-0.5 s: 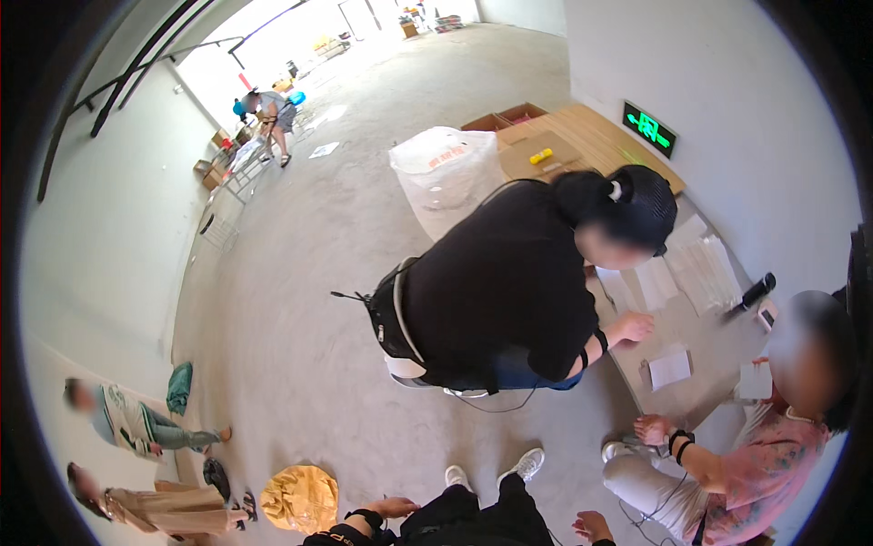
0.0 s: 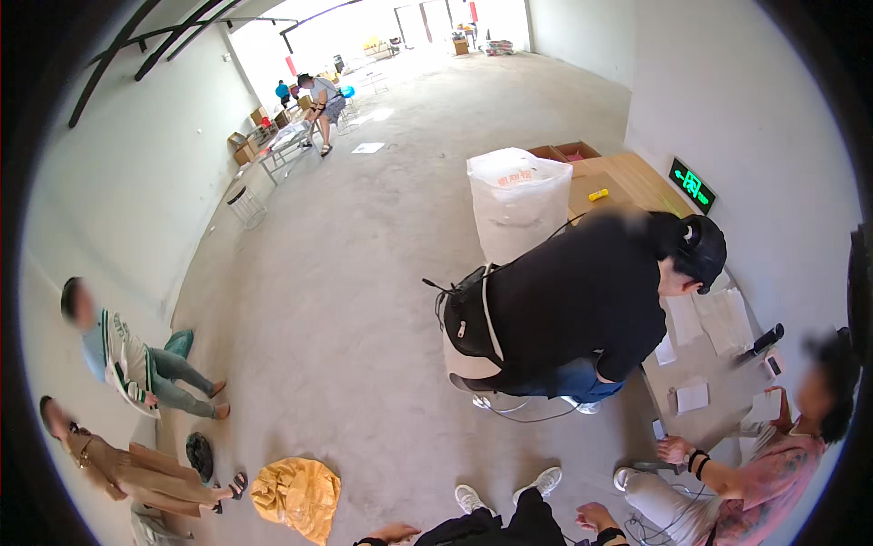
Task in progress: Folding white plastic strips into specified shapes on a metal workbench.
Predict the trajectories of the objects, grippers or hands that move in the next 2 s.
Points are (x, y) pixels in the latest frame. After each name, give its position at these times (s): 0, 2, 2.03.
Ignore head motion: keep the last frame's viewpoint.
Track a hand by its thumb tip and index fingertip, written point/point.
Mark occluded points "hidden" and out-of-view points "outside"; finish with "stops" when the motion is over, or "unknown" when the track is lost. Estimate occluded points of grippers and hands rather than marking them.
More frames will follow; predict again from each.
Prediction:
left hand: (418, 529)/(416, 533) (431, 490)/(425, 492) (431, 490)/(426, 492)
right hand: (578, 510)/(576, 513) (595, 509)/(593, 512) (595, 508)/(593, 511)

